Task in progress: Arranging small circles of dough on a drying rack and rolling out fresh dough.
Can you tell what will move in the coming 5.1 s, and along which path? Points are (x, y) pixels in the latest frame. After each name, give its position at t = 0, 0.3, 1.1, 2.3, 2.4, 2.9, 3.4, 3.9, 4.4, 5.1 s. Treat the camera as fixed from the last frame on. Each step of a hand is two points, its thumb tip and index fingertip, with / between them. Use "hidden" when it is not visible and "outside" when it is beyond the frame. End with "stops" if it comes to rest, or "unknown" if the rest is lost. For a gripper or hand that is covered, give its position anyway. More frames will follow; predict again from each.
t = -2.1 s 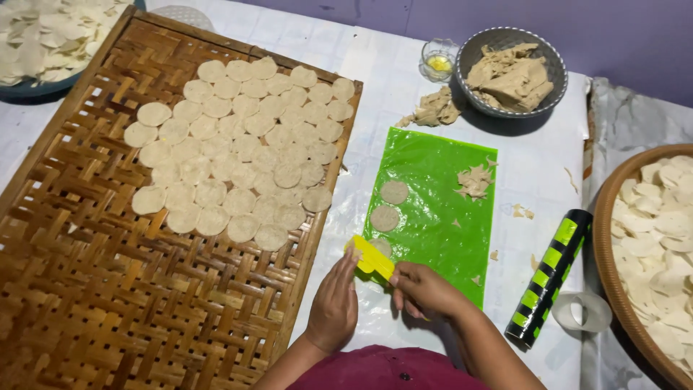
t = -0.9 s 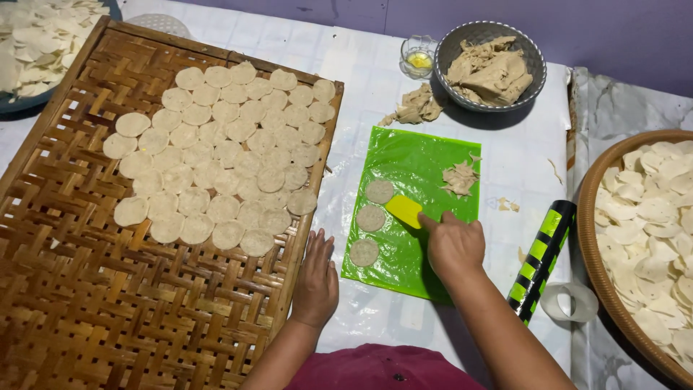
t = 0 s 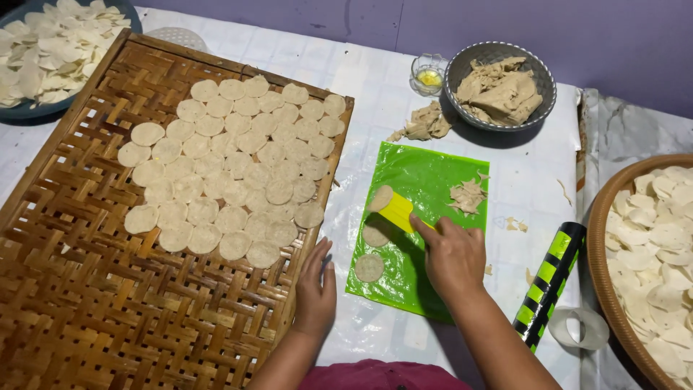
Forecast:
yellow spatula: (403, 214) (389, 251) (416, 286) (428, 259) (421, 257) (410, 245) (379, 264) (391, 267) (406, 266) (446, 276)
small dough circle: (380, 198) (358, 237) (199, 252) (146, 240) stops
small dough circle: (375, 234) (375, 234) (375, 234) (375, 234) (375, 234) (382, 235) (343, 254) (116, 212) (144, 189) (132, 195)
left hand: (330, 265)/(331, 243) (326, 223)/(351, 234) (189, 253)/(190, 247) (147, 236)/(131, 222) (176, 239)/(165, 223) (296, 256)/(298, 239) (336, 247)/(344, 245) (108, 216)/(108, 209) (128, 185)/(130, 182) (132, 184)/(105, 170)
right hand: (433, 238)/(415, 219) (427, 279)/(401, 253) (445, 315)/(433, 294) (455, 278)/(440, 268) (449, 272)/(433, 265) (439, 264)/(418, 252) (411, 291)/(396, 270) (422, 298)/(409, 275) (437, 299)/(426, 275) (478, 304)/(466, 286)

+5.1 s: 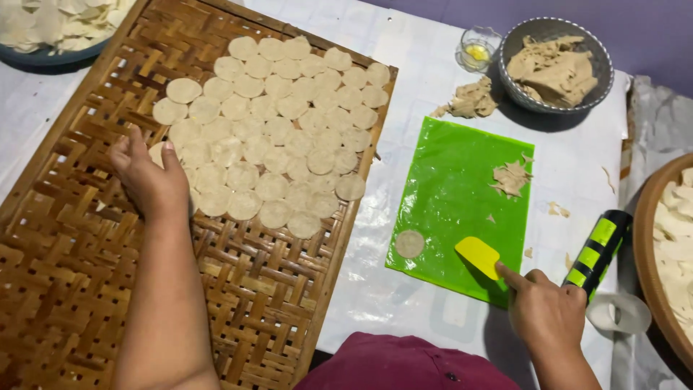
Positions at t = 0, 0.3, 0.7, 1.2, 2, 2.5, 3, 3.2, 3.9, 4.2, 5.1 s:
yellow spatula: (483, 259) (445, 271) (441, 269) (424, 261) (429, 262) (437, 259) (441, 259) (441, 260) (514, 235) (524, 179) (533, 145)
small dough circle: (409, 244) (409, 244) (409, 245) (394, 244) (290, 203) (164, 134) (157, 135) (162, 140) stops
small pile of dough scraps: (510, 178) (510, 178) (510, 178) (510, 178) (510, 178) (510, 178) (510, 178) (510, 178) (510, 178) (508, 167) (452, 197)
left hand: (165, 147)/(136, 131) (282, 188)/(276, 164) (349, 239)/(348, 216) (362, 234)/(376, 241) (271, 208)/(272, 199) (147, 133)/(145, 126) (138, 134)/(142, 130) (125, 139)/(117, 132) (384, 231)/(384, 210) (403, 245)/(399, 222) (410, 237)/(408, 216)
right hand: (517, 288)/(504, 269) (482, 299)/(464, 277) (473, 293)/(459, 275) (461, 295)/(443, 269) (460, 291)/(448, 269) (474, 285)/(460, 265) (477, 287)/(464, 266) (479, 292)/(463, 269) (530, 272)/(527, 250) (538, 206)/(531, 185) (548, 173)/(549, 158)

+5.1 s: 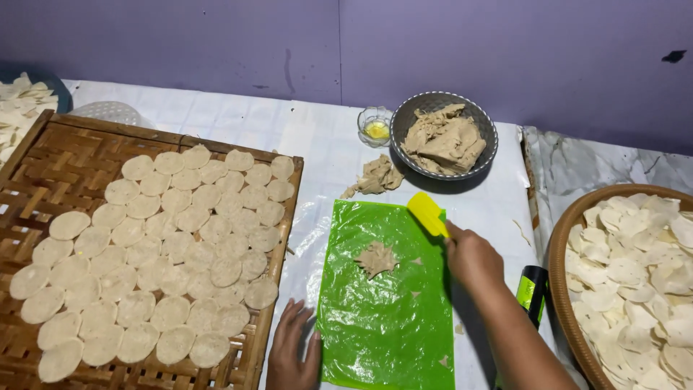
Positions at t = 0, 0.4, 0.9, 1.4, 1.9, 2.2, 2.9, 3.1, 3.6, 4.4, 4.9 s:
yellow spatula: (430, 217) (401, 191) (400, 218) (409, 254) (468, 295) (474, 360) stops
black and green rolling pin: (528, 300) (528, 300) (528, 300) (528, 300) (528, 300) (514, 319) (397, 247) (394, 248) (383, 249) (384, 271) (381, 263)
piece of beige dough: (378, 177) (376, 175) (377, 192) (377, 269) (389, 284) (389, 284) (389, 284) (389, 279) (384, 270) (388, 275) (379, 278)
left hand: (318, 339)/(314, 315) (364, 202)/(351, 168) (364, 216)/(365, 191) (346, 281)/(349, 258) (365, 312)/(368, 286) (355, 336)/(356, 310) (359, 249)/(356, 218) (360, 240)/(360, 222) (347, 223)/(342, 204) (352, 284)/(350, 259) (352, 229)/(346, 212)
right hand: (449, 243)/(449, 225) (415, 203)/(413, 198) (415, 238)/(410, 217) (443, 308)/(418, 268) (477, 356)/(478, 312) outside/(522, 361) (451, 307)/(445, 265) (448, 283)/(430, 251) (414, 218)/(432, 202) (425, 300)/(419, 264) (406, 235)/(418, 212)

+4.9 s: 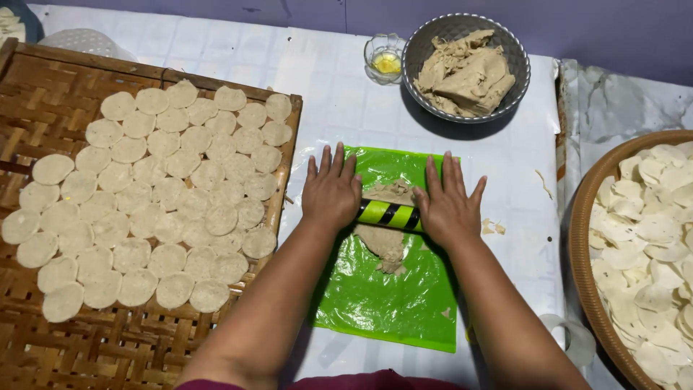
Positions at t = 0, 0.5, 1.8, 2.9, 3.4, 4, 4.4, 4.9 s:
black and green rolling pin: (388, 214) (387, 208) (384, 223) (452, 199) (392, 233) (389, 203) (384, 224) (389, 234)
piece of beige dough: (386, 226) (385, 224) (382, 240) (394, 218) (394, 208) (385, 213) (385, 209) (388, 220)
left hand: (359, 176)/(353, 158) (353, 171)/(349, 144) (358, 188)/(353, 166) (402, 257)/(394, 246) (363, 220)/(366, 187) (361, 163)/(357, 133) (355, 210)/(352, 185) (357, 183)/(344, 157)
right hand: (417, 183)/(431, 161) (411, 177)/(421, 154) (412, 192)/(432, 166) (471, 257)/(498, 221) (421, 259)/(420, 224) (414, 167)/(427, 145) (408, 212)/(425, 187) (426, 185)/(442, 171)

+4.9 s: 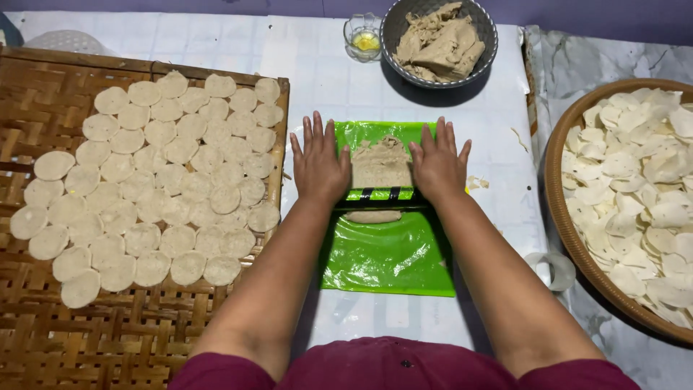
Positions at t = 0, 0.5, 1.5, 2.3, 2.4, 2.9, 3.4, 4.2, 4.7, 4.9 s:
black and green rolling pin: (381, 196) (376, 220) (376, 222) (376, 220) (377, 230) (381, 252) (378, 282) (377, 217) (380, 184) (386, 178)
piece of beige dough: (380, 175) (375, 184) (378, 180) (377, 188) (377, 188) (376, 196) (375, 202) (374, 207) (374, 232) (378, 234)
left hand: (346, 145)/(331, 123) (343, 198)/(335, 169) (350, 208)/(341, 182) (350, 192)/(330, 165) (354, 220)/(336, 187) (344, 202)/(324, 175) (353, 265)/(341, 232) (337, 218)/(345, 198) (356, 149)/(345, 129) (364, 130)/(348, 111)
right hand: (412, 141)/(425, 128) (402, 193)/(414, 170) (399, 216)/(419, 187) (395, 201)/(419, 170) (395, 225)/(418, 189) (418, 201)/(426, 178) (399, 264)/(408, 231) (418, 233)/(412, 209) (404, 156)/(418, 137) (403, 141)/(421, 132)

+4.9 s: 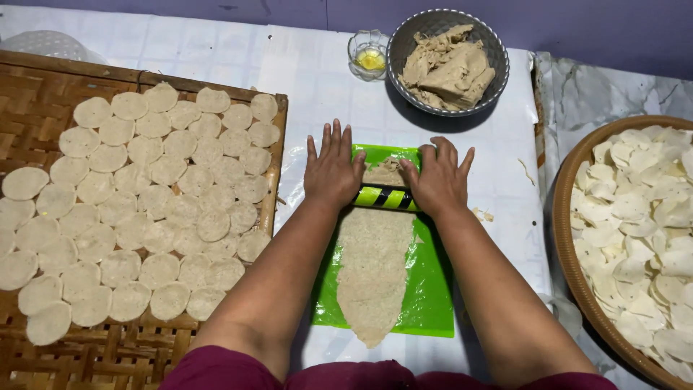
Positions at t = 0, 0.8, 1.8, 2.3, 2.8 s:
black and green rolling pin: (386, 198) (376, 160) (376, 167) (375, 135) (379, 136)
piece of beige dough: (376, 255) (377, 244) (370, 240) (375, 233) (373, 231)
left hand: (364, 150)/(348, 128) (348, 133)/(339, 121) (343, 180)/(330, 148) (345, 110)/(334, 103) (328, 106)/(320, 82)
right hand: (404, 160)/(422, 151) (396, 138)/(420, 125) (388, 195)/(416, 155) (390, 131)/(412, 122) (421, 166)/(424, 136)

